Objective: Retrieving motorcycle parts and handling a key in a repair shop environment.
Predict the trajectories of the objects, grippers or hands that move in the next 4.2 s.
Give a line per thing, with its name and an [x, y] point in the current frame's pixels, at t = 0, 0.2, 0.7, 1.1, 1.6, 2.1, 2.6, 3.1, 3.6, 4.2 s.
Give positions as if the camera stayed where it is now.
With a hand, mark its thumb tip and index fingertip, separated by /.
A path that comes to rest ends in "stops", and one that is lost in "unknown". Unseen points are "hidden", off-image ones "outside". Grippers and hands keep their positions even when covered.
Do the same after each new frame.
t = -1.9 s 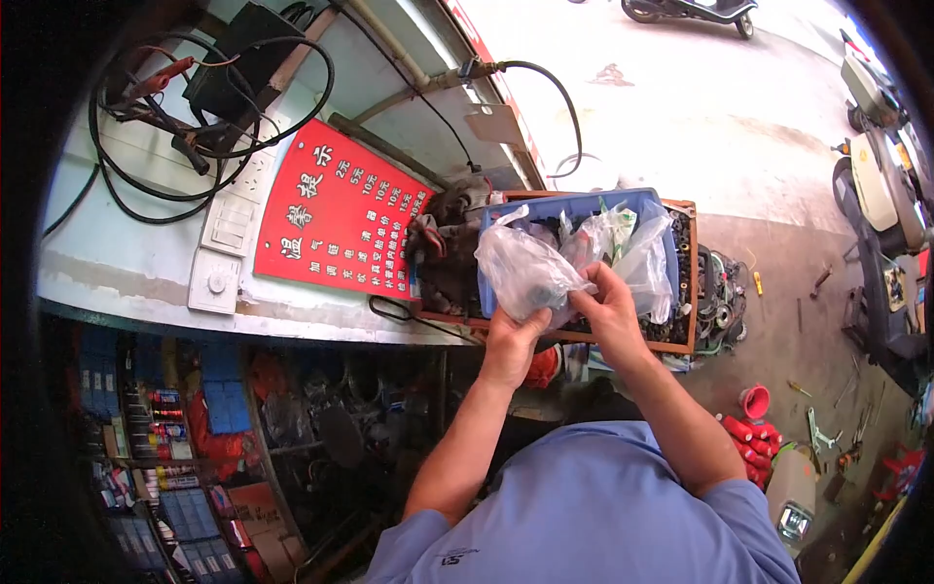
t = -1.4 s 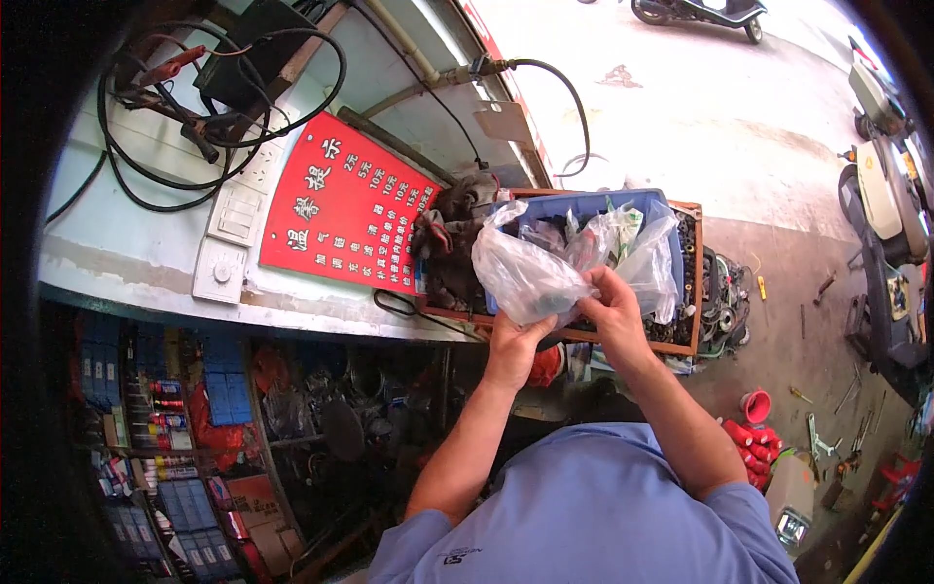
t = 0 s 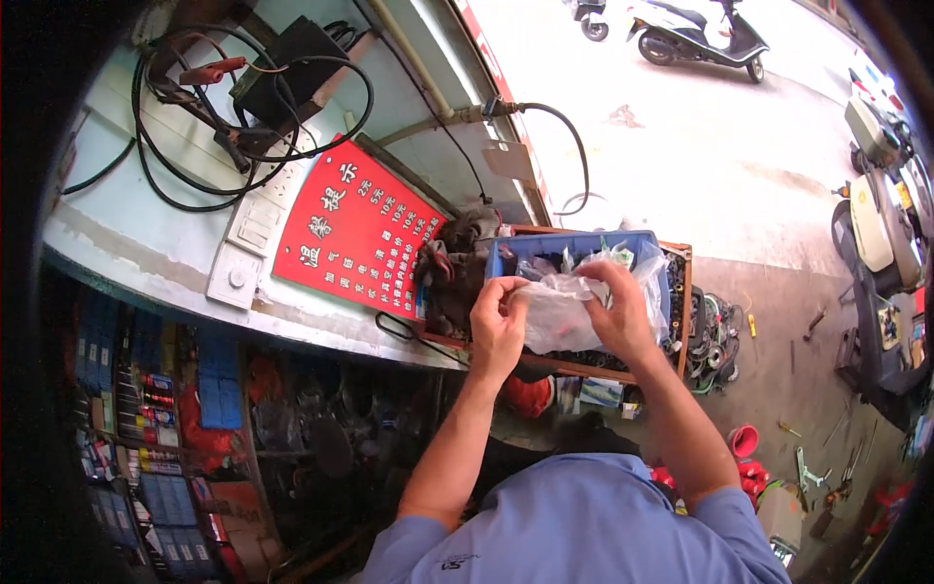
large translucent plastic bag of parts: [558, 314] [562, 298] [539, 307] [536, 296] [565, 275] [552, 288] [579, 261] [562, 289] [552, 284] [539, 285]
small clear plastic packet with white label: hidden hidden hidden hidden hidden hidden hidden [604, 314] [663, 357] [697, 368]
small black plastic switch: hidden hidden hidden hidden hidden hidden hidden [595, 307] [662, 357] [692, 368]
left hand: [521, 291]/[521, 286] [503, 285]/[508, 294] [490, 275]/[503, 272] [508, 264]/[522, 251] [521, 254]/[537, 240] [516, 271]/[528, 265] [549, 274]/[558, 268] [528, 280]/[518, 255] [526, 270]/[519, 246] [689, 371]/[692, 350]
right hand: [595, 288]/[595, 274] [611, 264]/[610, 269] [602, 260]/[593, 252] [566, 274]/[547, 259] [549, 291]/[535, 261] [548, 296]/[541, 286] [577, 268]/[575, 261] [621, 301]/[615, 292] [674, 355]/[668, 340] [708, 366]/[707, 372]

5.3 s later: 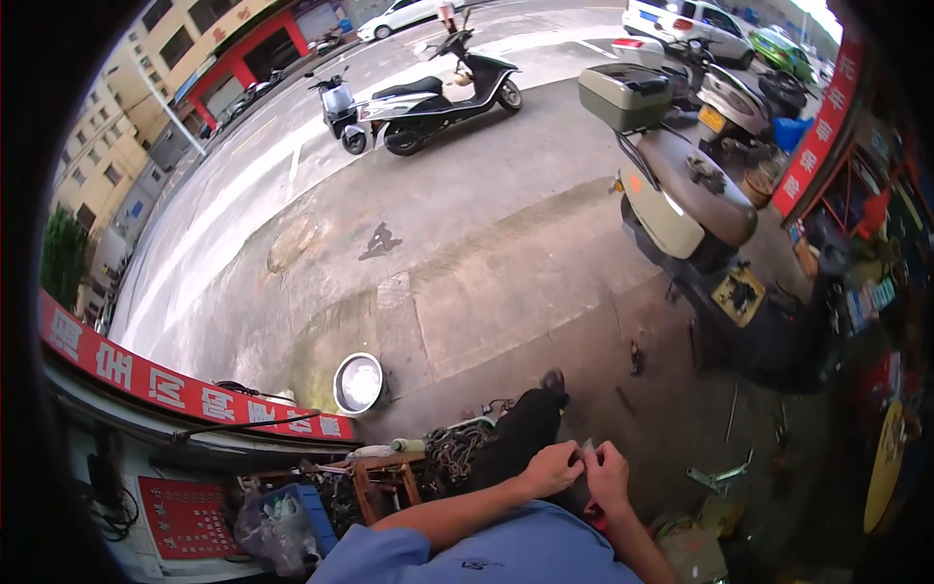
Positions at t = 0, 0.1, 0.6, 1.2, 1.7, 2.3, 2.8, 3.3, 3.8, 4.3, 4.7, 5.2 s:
small clear plastic packet with white label: [587, 453] [589, 397] [549, 230] [533, 144] [501, 118] [488, 103] [480, 80] [465, 55] [458, 53] [452, 55] stops
small black plastic switch: hidden hidden hidden hidden hidden hidden [481, 80] [464, 55] [462, 52] [458, 50] stops
left hand: [580, 459]/[572, 456] [586, 402]/[580, 401] [544, 229]/[539, 231] [531, 139]/[532, 144] [500, 120]/[500, 123] [486, 104]/[487, 106] [475, 79]/[475, 81] [461, 57]/[461, 58] [453, 52]/[454, 53] stops
right hand: [587, 449]/[593, 457] [590, 390]/[596, 400] [548, 220]/[555, 228] [528, 138]/[534, 145] [500, 115]/[504, 115] [487, 100]/[490, 101] [487, 79]/[488, 78] [470, 51]/[469, 52] [463, 51]/[462, 53] stops

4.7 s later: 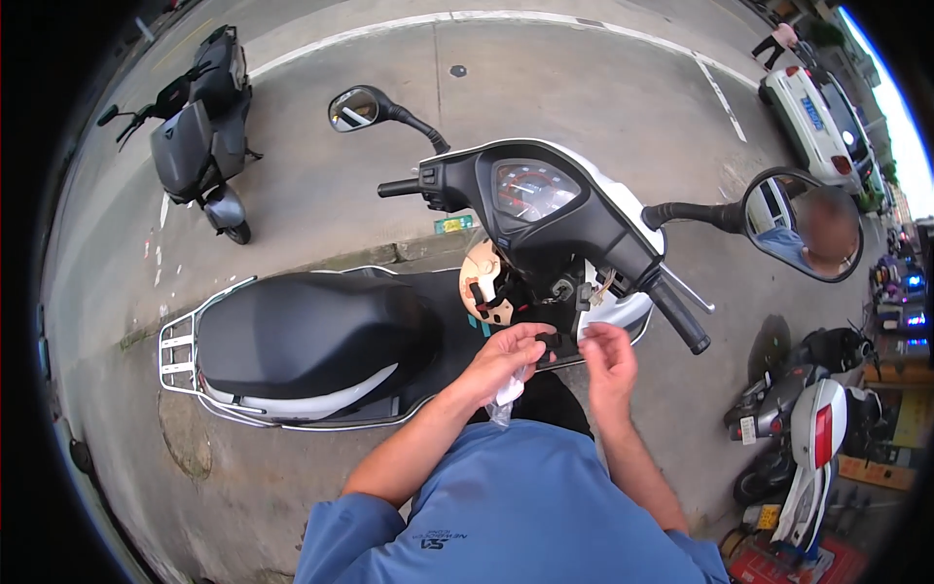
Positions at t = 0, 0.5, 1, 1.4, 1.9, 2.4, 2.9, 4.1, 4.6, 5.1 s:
small clear plastic packet with white label: [505, 396] [519, 371] [523, 368] [533, 370] [537, 372] [547, 371] [545, 366] [538, 360] [549, 360] [549, 360]
small black plastic switch: [552, 340] [547, 308] [552, 307] [569, 314] [574, 315] [578, 313] [581, 313] [586, 317] [593, 316] [600, 313]
wire connector plug with colored wires: [594, 296] [595, 298] [600, 299] [596, 303] [595, 301] [595, 299] [598, 299] [603, 301] [612, 303] [613, 296]
left hand: [545, 345]/[556, 333] [552, 322]/[557, 298] [558, 319]/[556, 302] [573, 326]/[567, 313] [579, 325]/[569, 315] [588, 322]/[580, 296] [591, 327]/[592, 292] [584, 316]/[588, 293] [590, 316]/[597, 296] [587, 302]/[596, 292]
right hand: [589, 344]/[591, 329] [600, 299]/[596, 299] [602, 303]/[598, 306] [599, 302]/[596, 306] [597, 302]/[594, 304] [596, 303]/[595, 307] [597, 305]/[597, 308] [593, 329]/[603, 307] [600, 326]/[610, 309] [617, 317]/[612, 299]

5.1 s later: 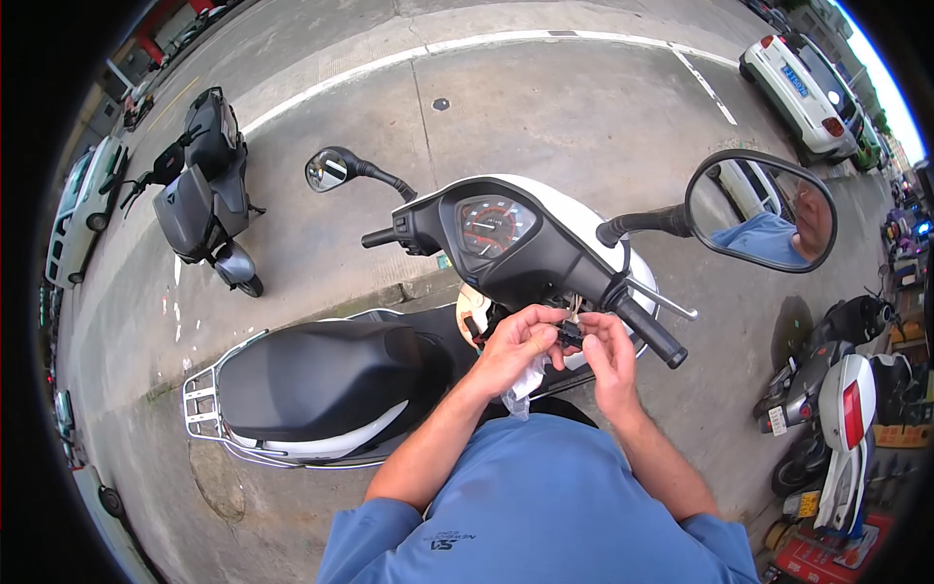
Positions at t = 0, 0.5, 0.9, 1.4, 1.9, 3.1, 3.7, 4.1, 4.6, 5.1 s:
small black plastic switch: [571, 337] [578, 342] [581, 344] [575, 340] [575, 341] [580, 342] [575, 346] [573, 348] [565, 350] [548, 338]
right hand: [587, 339]/[582, 321] [568, 357]/[570, 327] [564, 356]/[570, 330] [572, 353]/[567, 322] [574, 355]/[567, 327] [561, 353]/[565, 329] [566, 359]/[559, 332] [555, 364]/[560, 329] [571, 364]/[580, 324] [565, 365]/[569, 329]

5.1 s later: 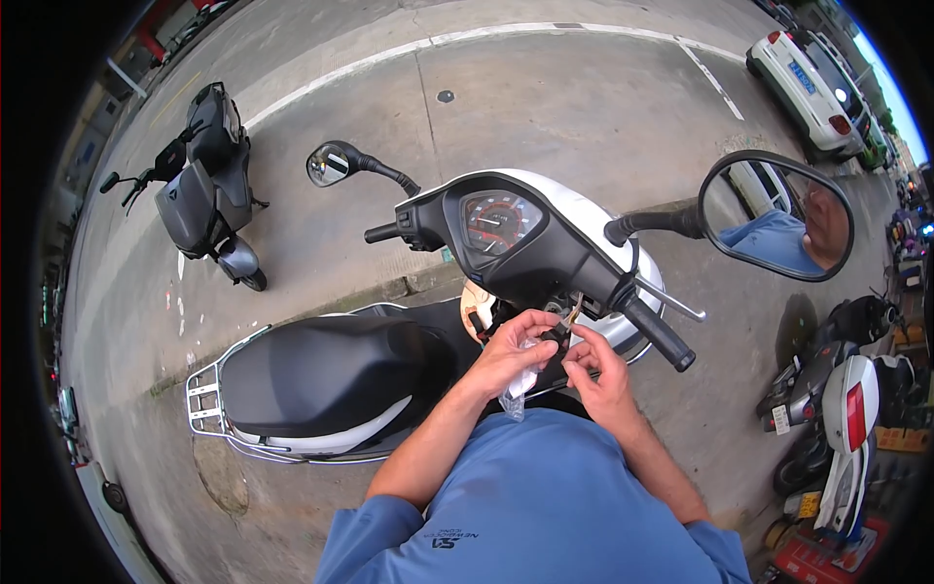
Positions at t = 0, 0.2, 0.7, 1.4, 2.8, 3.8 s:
small black plastic switch: [553, 337] [554, 338] [552, 335] [549, 335] [545, 332] [537, 320]

